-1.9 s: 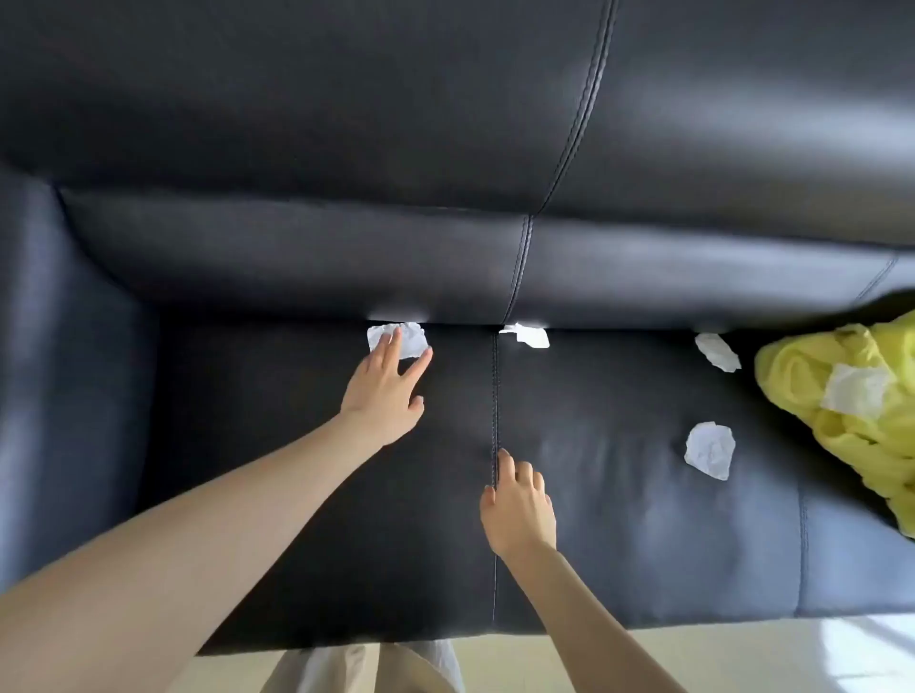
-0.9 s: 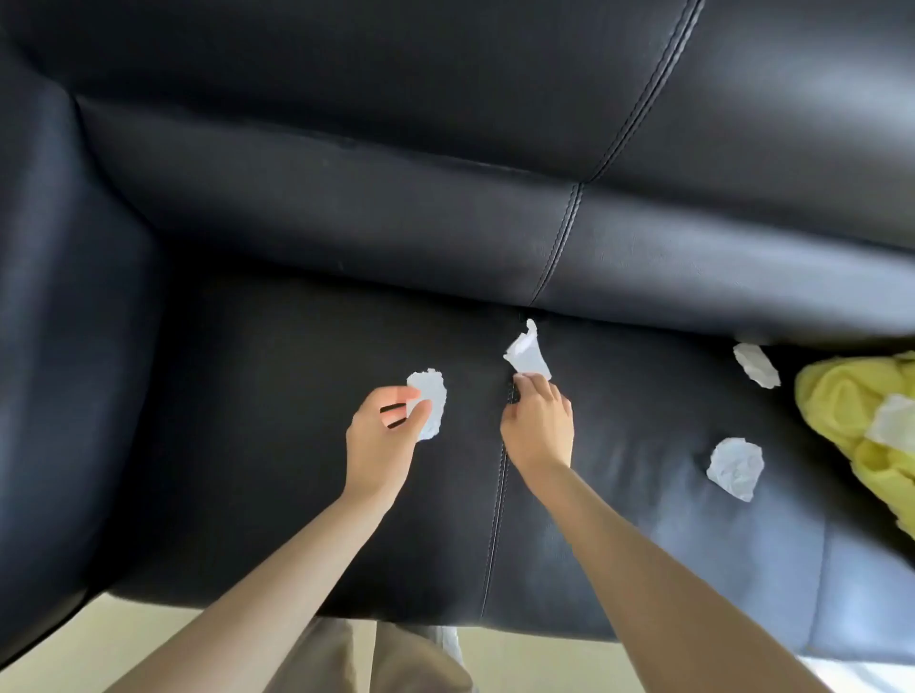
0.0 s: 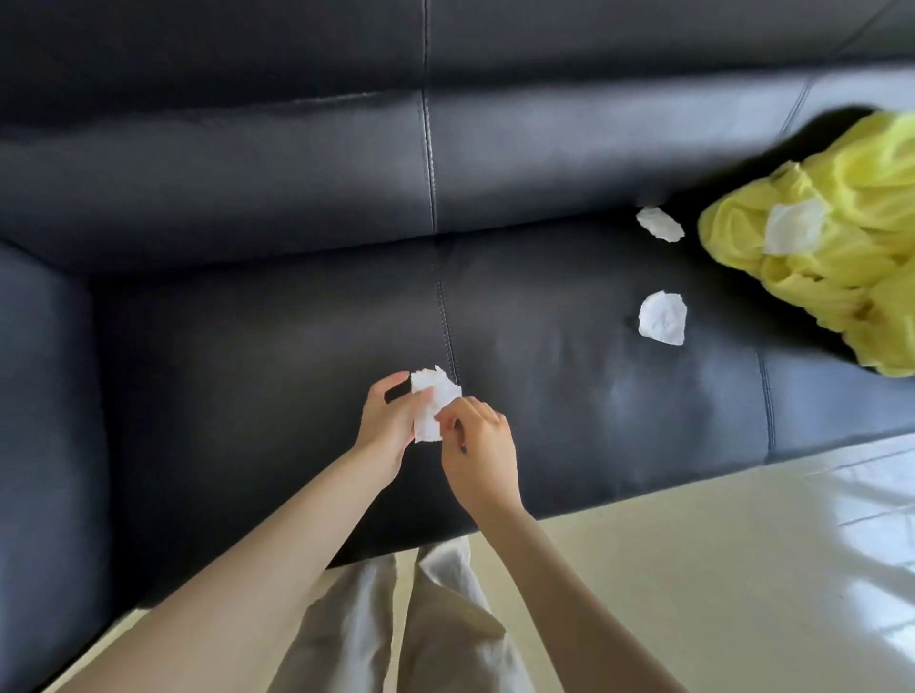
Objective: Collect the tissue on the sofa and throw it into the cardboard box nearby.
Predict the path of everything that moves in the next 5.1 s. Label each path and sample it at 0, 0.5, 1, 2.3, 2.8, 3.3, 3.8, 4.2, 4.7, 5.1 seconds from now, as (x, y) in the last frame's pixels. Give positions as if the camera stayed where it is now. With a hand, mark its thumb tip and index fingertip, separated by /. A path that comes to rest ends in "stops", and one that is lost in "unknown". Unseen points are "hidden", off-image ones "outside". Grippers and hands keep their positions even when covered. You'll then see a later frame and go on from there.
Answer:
white tissue piece: (430, 397) (511, 388) (627, 357) (632, 347) (703, 330) (733, 292) (708, 294) (676, 306) (653, 310) (691, 294)
white tissue piece: (793, 227) (793, 227) (793, 227) (793, 227) (793, 227) (802, 222) (716, 291) hidden hidden hidden
white tissue piece: (661, 223) (661, 223) (661, 223) (661, 223) (661, 223) (661, 223) (661, 223) (661, 223) (668, 240) (685, 297)
left hand: (435, 384)/(419, 373) (513, 377)/(501, 361) (623, 353)/(614, 345) (618, 338)/(619, 337) (695, 321)/(692, 318) (735, 293)/(721, 284) (693, 276)/(698, 281) (676, 317)/(671, 298) (649, 310)/(644, 306) (679, 271)/(684, 282)
right hand: (465, 427)/(445, 431) (581, 413)/(570, 392) (685, 365)/(665, 342) (697, 352)/(672, 346) (794, 286)/(775, 276) (829, 285)/(813, 247) (766, 327)/(749, 323) (725, 267)/(690, 254) (701, 276)/(678, 248) (744, 335)/(714, 320)

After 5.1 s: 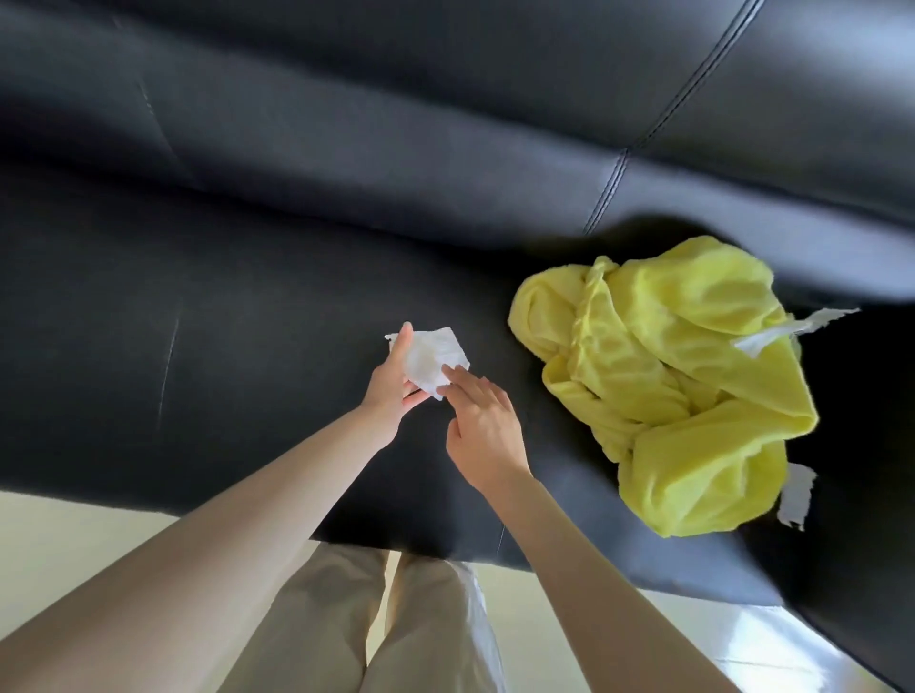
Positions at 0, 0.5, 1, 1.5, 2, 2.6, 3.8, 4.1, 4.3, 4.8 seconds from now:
white tissue piece: (426, 357) (461, 374) (649, 422) (837, 480) (817, 480) (767, 400) (647, 406) (707, 400) (733, 399) (778, 380)
white tissue piece: (796, 494) (796, 494) (796, 494) (796, 494) (790, 503) (784, 401) hidden hidden hidden hidden
white tissue piece: (765, 339) (765, 339) (765, 339) (765, 339) (765, 339) (765, 339) (749, 373) (718, 406) hidden hidden
left hand: (414, 327)/(433, 342) (477, 381)/(460, 370) (659, 433)/(655, 422) (895, 497)/(810, 453) (851, 490)/(808, 472) (769, 378)/(757, 382) (649, 418)/(648, 392) (698, 382)/(703, 386) (743, 406)/(735, 399) (795, 393)/(777, 370)
right hand: (464, 423)/(441, 394) (509, 443)/(489, 417) (740, 484)/(730, 447) (796, 551)/(804, 503) (777, 555)/(788, 520) (841, 471)/(819, 444) (747, 445)/(732, 393) (746, 476)/(715, 441) (768, 480)/(739, 456) (792, 480)/(792, 437)

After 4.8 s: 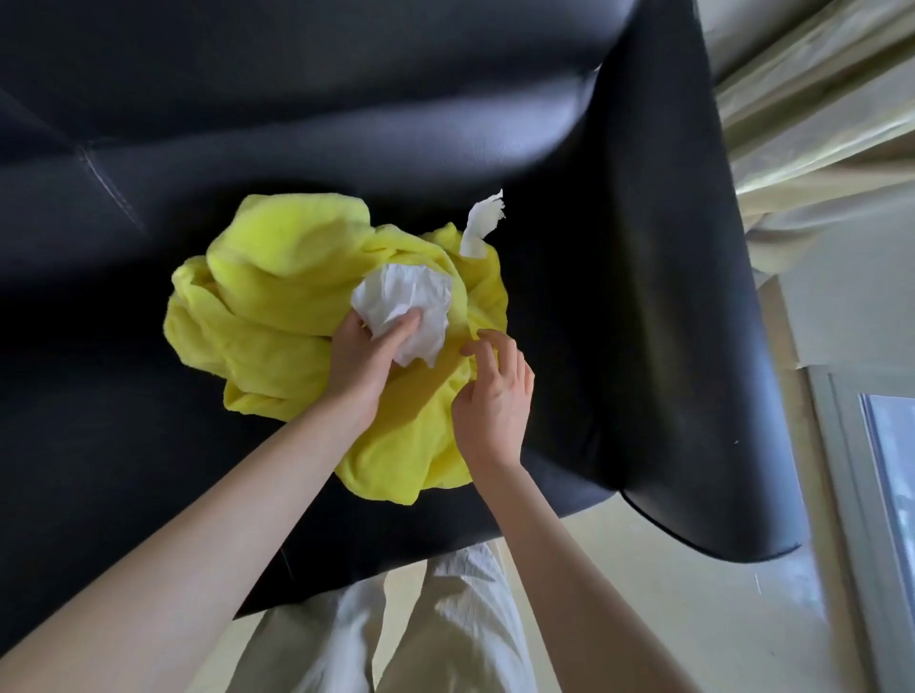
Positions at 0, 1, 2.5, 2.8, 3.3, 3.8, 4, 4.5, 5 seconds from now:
white tissue piece: (405, 309) (427, 289) (569, 368) (659, 370) (903, 383) (768, 358) (752, 344) (724, 354) hidden
left hand: (421, 315)/(404, 298) (430, 278)/(429, 274) (567, 371)/(573, 355) (670, 375)/(662, 353) (911, 379)/(884, 346) (766, 344)/(750, 322) (748, 328)/(733, 306) (750, 305)/(752, 278) (813, 234)/(834, 214)
right hand: (483, 396)/(467, 353) (480, 307)/(470, 261) (610, 411)/(620, 392) (662, 386)/(661, 376) (896, 395)/(885, 375) (768, 379)/(763, 375) (751, 364)/(743, 365) (744, 368)/(725, 368) (840, 276)/(825, 264)

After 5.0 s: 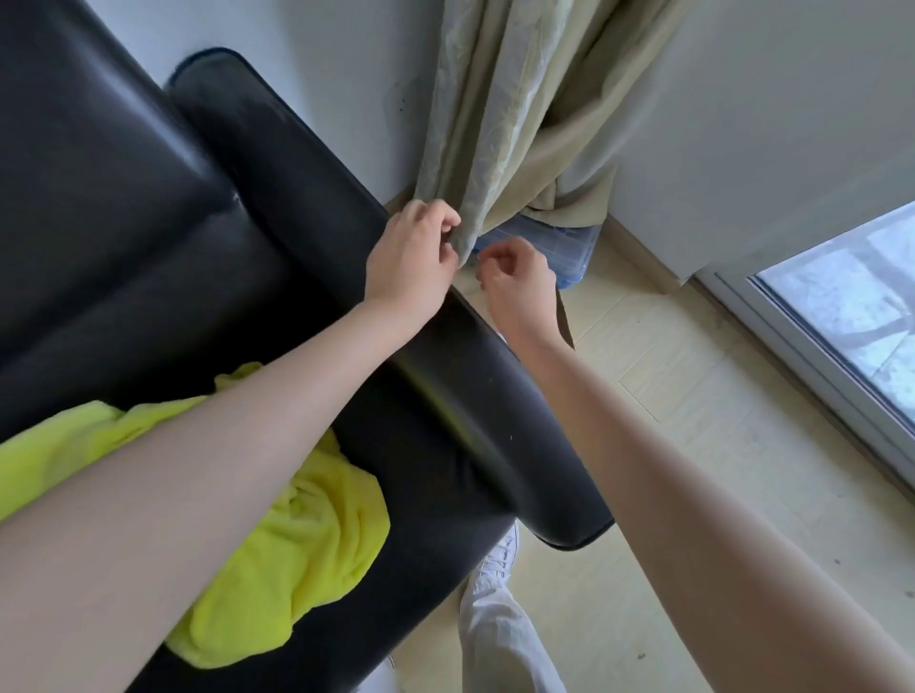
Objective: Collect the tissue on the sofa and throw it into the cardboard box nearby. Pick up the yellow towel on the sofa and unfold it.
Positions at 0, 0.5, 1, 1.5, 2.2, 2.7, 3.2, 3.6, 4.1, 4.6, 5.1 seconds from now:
yellow towel: (250, 526) (250, 526) (217, 503) (132, 518) hidden hidden hidden hidden hidden hidden hidden
left hand: (446, 239)/(454, 215) (161, 410)/(150, 389) (145, 542)/(135, 493) outside unknown
right hand: (492, 258)/(482, 252) (244, 438)/(256, 404) (174, 465)/(184, 491) outside unknown

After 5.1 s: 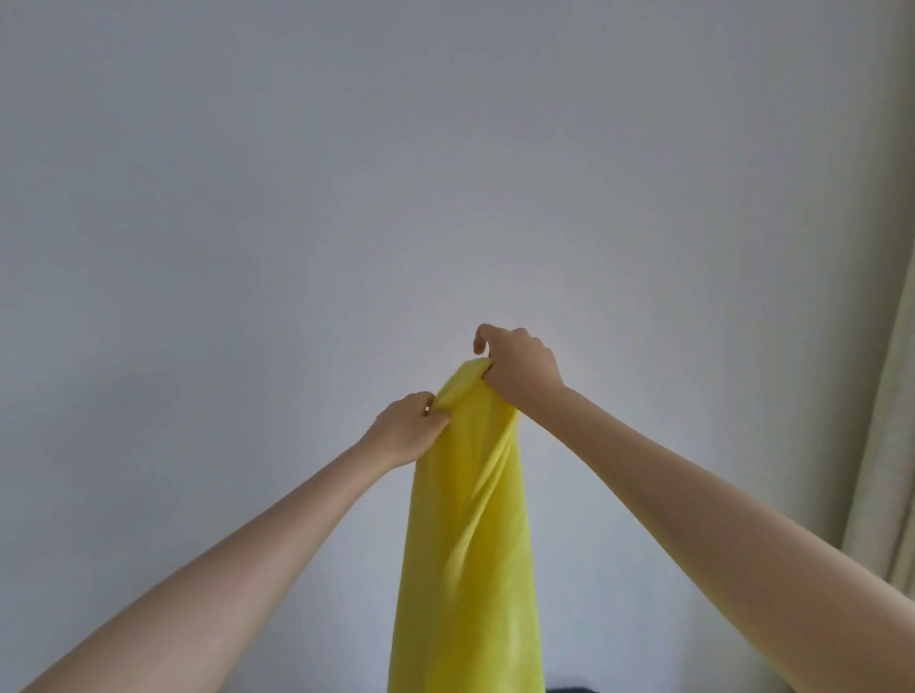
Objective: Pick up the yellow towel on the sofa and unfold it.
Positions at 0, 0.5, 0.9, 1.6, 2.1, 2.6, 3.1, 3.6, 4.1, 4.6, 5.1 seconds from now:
yellow towel: (467, 543) (407, 523) (488, 571) (434, 545) (473, 563) (473, 553) (436, 553) (478, 596) (476, 535) (418, 525) (477, 616)
left hand: (446, 410)/(440, 418) (358, 353)/(358, 360) (494, 457)/(493, 435) (432, 377)/(437, 380) (446, 490)/(431, 448) (423, 379)/(430, 380) (379, 330)/(395, 313) (409, 408)/(398, 419) (490, 408)/(471, 416) (421, 371)/(421, 378) (431, 487)/(458, 461)
right hand: (507, 364)/(481, 346) (548, 421)/(534, 417) (466, 405)/(473, 392) (478, 548)/(476, 532) (504, 373)/(508, 372) (494, 394)/(507, 387) (497, 640)/(497, 605) (581, 445)/(578, 452) (513, 397)/(530, 391) (537, 473)/(540, 484) (508, 471)/(506, 471)

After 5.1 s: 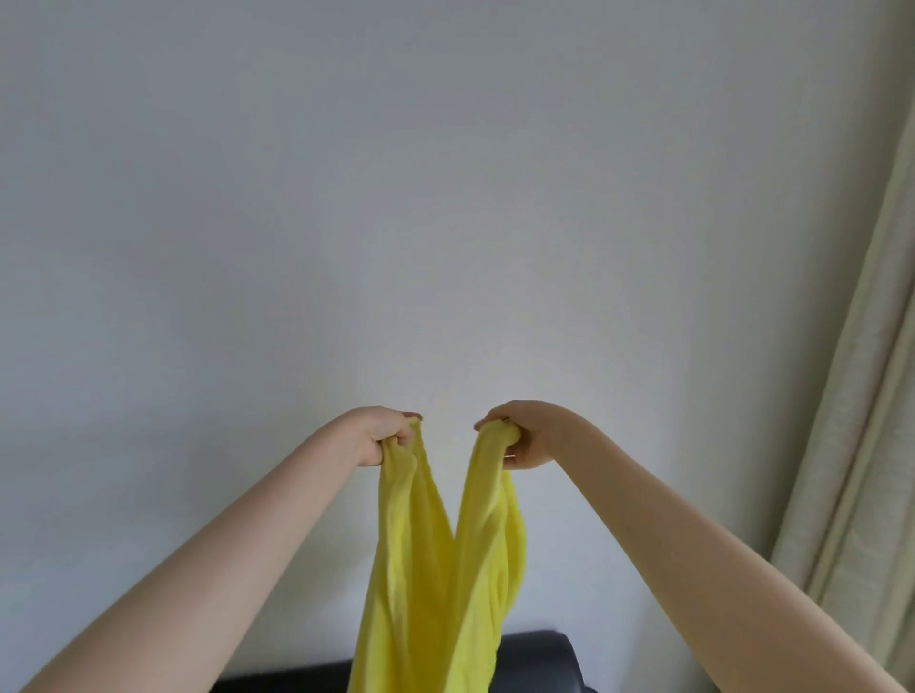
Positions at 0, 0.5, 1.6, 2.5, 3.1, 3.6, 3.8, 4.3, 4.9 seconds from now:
yellow towel: (443, 572) (445, 588) (442, 634) (465, 637) (482, 652) (467, 648) (448, 648) (451, 622) (454, 566)
left hand: (397, 448)/(426, 421) (416, 453)/(416, 421) (437, 533)/(432, 465) (477, 537)/(459, 471) (447, 547)/(491, 493) (394, 507)/(420, 501) (421, 489)/(422, 503) (447, 468)/(430, 463) (350, 469)/(327, 457)
right hand: (476, 430)/(474, 430) (471, 455)/(455, 434) (449, 507)/(457, 465) (477, 516)/(468, 485) (503, 587)/(479, 545) (484, 589)/(470, 572) (479, 600)/(472, 579) (529, 595)/(502, 578) (593, 420)/(573, 399)

